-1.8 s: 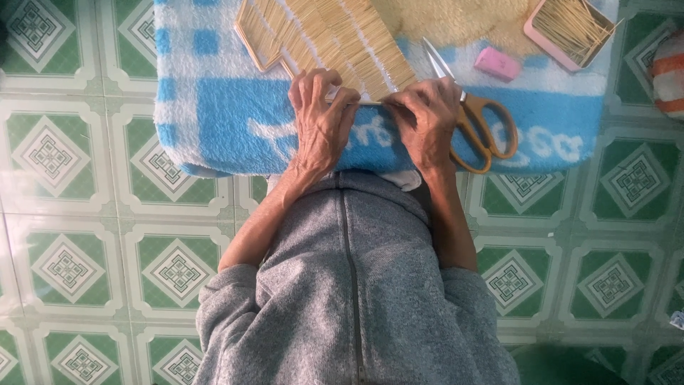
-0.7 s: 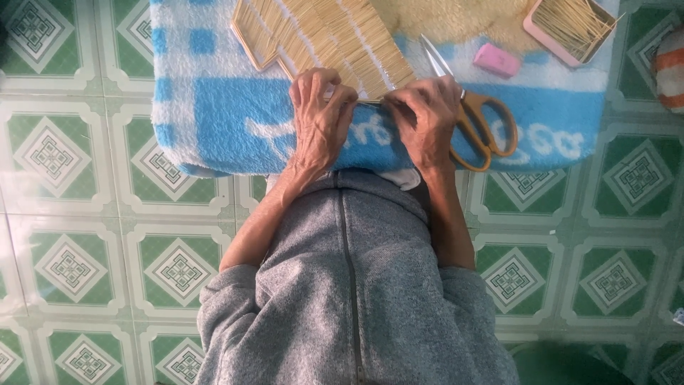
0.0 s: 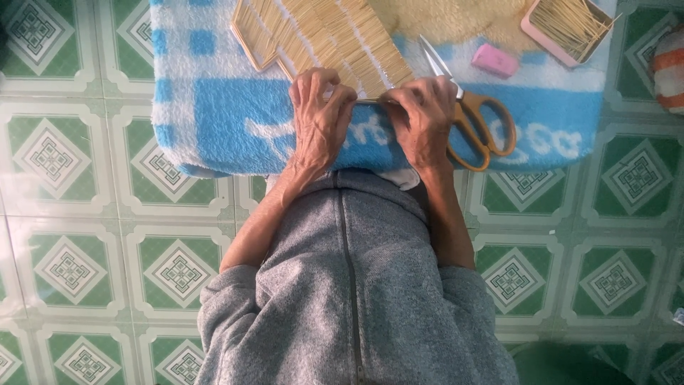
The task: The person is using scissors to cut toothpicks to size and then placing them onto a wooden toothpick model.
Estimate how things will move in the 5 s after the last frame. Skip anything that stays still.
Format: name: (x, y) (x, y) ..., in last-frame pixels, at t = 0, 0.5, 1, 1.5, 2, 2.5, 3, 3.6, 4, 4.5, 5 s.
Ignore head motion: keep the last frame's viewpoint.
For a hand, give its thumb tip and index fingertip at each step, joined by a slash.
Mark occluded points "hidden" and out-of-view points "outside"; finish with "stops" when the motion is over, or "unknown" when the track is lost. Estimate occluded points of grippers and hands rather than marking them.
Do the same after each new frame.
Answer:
left hand: (354, 102)/(352, 97) (354, 102)/(353, 97) (353, 103)/(351, 97) (334, 93)/(338, 89) (220, 96)/(217, 96) (222, 95)/(221, 96) (221, 93)/(221, 99) (221, 93)/(220, 98) (211, 99)/(213, 101) (217, 104)/(218, 109) (223, 104)/(219, 104)
right hand: (381, 96)/(387, 98) (382, 98)/(386, 100) (381, 97)/(387, 100) (398, 90)/(399, 93) (549, 118)/(553, 126) (535, 104)/(534, 111) (536, 104)/(533, 107) stops

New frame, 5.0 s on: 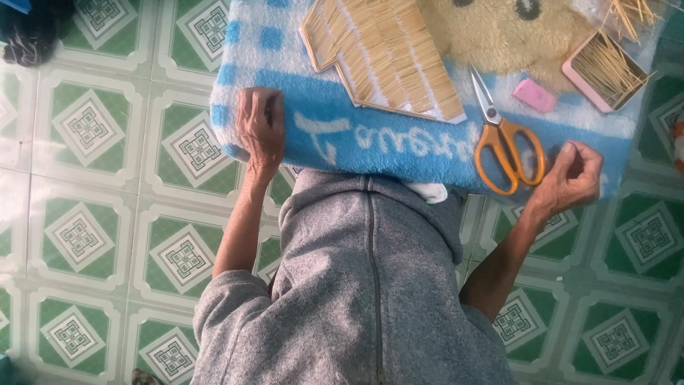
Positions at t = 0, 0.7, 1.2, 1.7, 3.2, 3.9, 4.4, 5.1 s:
toothpick-covered model panel: (382, 55) (382, 55) (382, 55) (388, 53) (380, 65) (381, 51) (396, 38) (396, 38)
left hand: (280, 96)/(278, 96) (279, 94)/(279, 93) (321, 81)/(303, 55) (326, 70)/(312, 52) (317, 35)/(312, 29) (304, 37)/(306, 26) (296, 16)/(293, 17) (312, 81)/(312, 79)
right hand: (570, 146)/(569, 145) (569, 150)/(569, 148) (495, 137)/(503, 134) (464, 128)/(474, 122) (429, 147)/(435, 142) (427, 150)/(435, 144) (543, 158)/(550, 157) (640, 97)/(639, 99)

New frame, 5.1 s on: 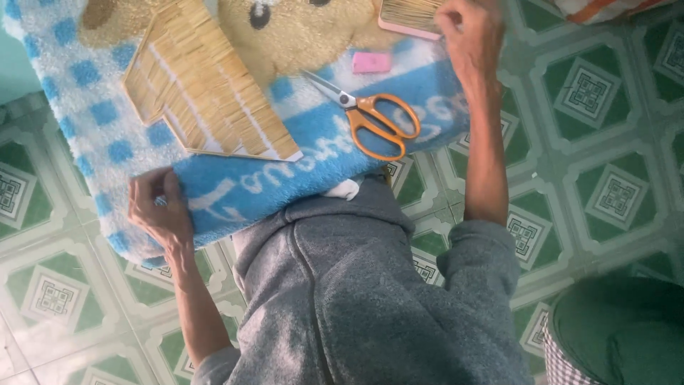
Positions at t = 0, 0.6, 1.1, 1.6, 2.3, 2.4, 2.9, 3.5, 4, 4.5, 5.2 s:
orange-handled scissors: (363, 112) (363, 112) (363, 112) (363, 112) (344, 183) (334, 188) (324, 191) (361, 119) (350, 109) stops
small pink block: (372, 62) (372, 62) (372, 62) (372, 62) (372, 62) (372, 62) (372, 62) (372, 62) (369, 64) (290, 190) (281, 191)
single toothpick: hidden hidden hidden (313, 198) (280, 180) (278, 184) (277, 189) (271, 183) (275, 182) (283, 195) (288, 197)
left hand: (170, 173)/(167, 172) (171, 179)/(169, 179) (195, 182)/(195, 181) (298, 197)/(299, 196) (285, 186)/(282, 174) (282, 186)/(279, 176) (283, 185)/(278, 181) (280, 187)/(276, 180) (283, 194)/(278, 182) (291, 193)/(290, 188) (300, 197)/(295, 190)
right hand: (440, 14)/(439, 16) (414, 9)/(419, 11) (396, 19)/(398, 23) (332, 178)/(329, 174) (337, 204)/(345, 168) (326, 214)/(339, 172) (326, 208)/(334, 178) (371, 137)/(387, 114) (373, 64)/(381, 57) (297, 167)/(293, 153) (302, 178)/(294, 172)

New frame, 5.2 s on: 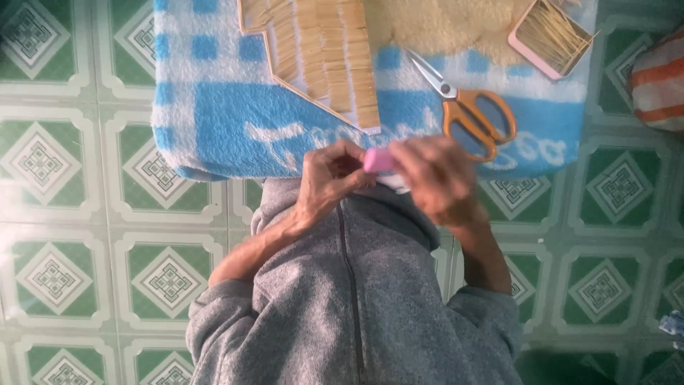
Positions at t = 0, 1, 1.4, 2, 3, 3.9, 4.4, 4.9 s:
small pink block: (381, 159) (384, 167) (386, 159) (405, 128) (432, 94) stops
single toothpick: (364, 167) (364, 166) (370, 172) (371, 161) (362, 177) (357, 126) stops
left hand: (379, 172)/(373, 163) (359, 153)/(352, 154) (375, 169)/(372, 164) (373, 171)/(368, 167) (351, 177)/(353, 178) (319, 115)/(330, 111) (307, 116)/(326, 110) (308, 117)/(330, 118)
right hand: (411, 157)/(402, 147) (399, 163)/(401, 145) (399, 159)/(405, 139) (403, 147)/(414, 126) (365, 176)/(368, 181) (381, 138)/(383, 140) stops

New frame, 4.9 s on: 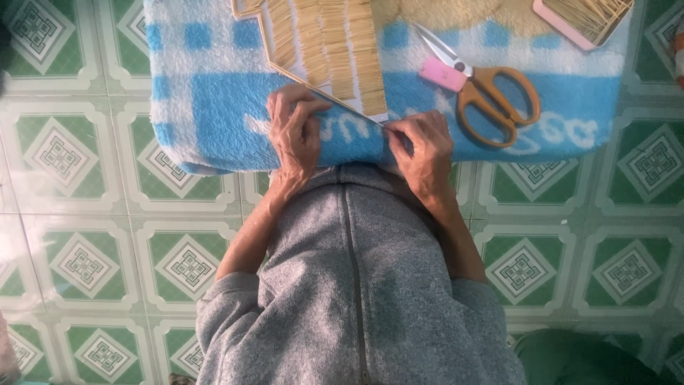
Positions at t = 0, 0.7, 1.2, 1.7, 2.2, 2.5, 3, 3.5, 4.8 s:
single toothpick: (361, 114) (367, 118) (377, 124) (384, 133) (381, 134) (382, 137) (381, 145) (363, 153) (369, 145)
left hand: (306, 107)/(330, 106) (328, 124)/(346, 121) (349, 129)/(367, 119) (382, 132)/(383, 132) (378, 135)/(382, 136) (377, 136)/(382, 138) (374, 144)/(380, 150) (361, 147)/(365, 149) (359, 142)/(360, 142)
right hand: (387, 127)/(391, 128) (390, 126)/(392, 127) (391, 129)/(394, 131) (392, 137)/(396, 137) (385, 137)/(389, 139) (383, 139)/(389, 141) (384, 145)/(389, 149) (441, 112)/(435, 118) (375, 143)/(381, 143)

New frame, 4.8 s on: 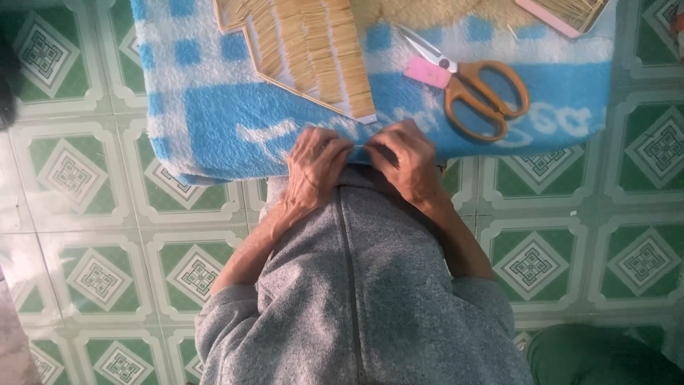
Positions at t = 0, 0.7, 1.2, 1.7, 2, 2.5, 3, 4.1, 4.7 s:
single toothpick: (359, 145) (353, 119) (351, 119) (348, 120) (348, 118) (352, 115) stops
left hand: (349, 144)/(351, 144) (328, 126)/(330, 110) (324, 124)/(328, 107) (320, 123)/(326, 112) (321, 120)/(329, 108) (323, 116)/(336, 105) (325, 116)/(341, 103) (334, 125)/(354, 111) (327, 108)/(333, 95)
right hand: (366, 143)/(371, 143) (370, 122)/(377, 128) (368, 126)/(377, 132) (368, 126)/(376, 129) (366, 122)/(373, 123) (364, 118)/(372, 121) (367, 116)/(374, 120) (367, 120)/(371, 120) (371, 120)/(376, 123)

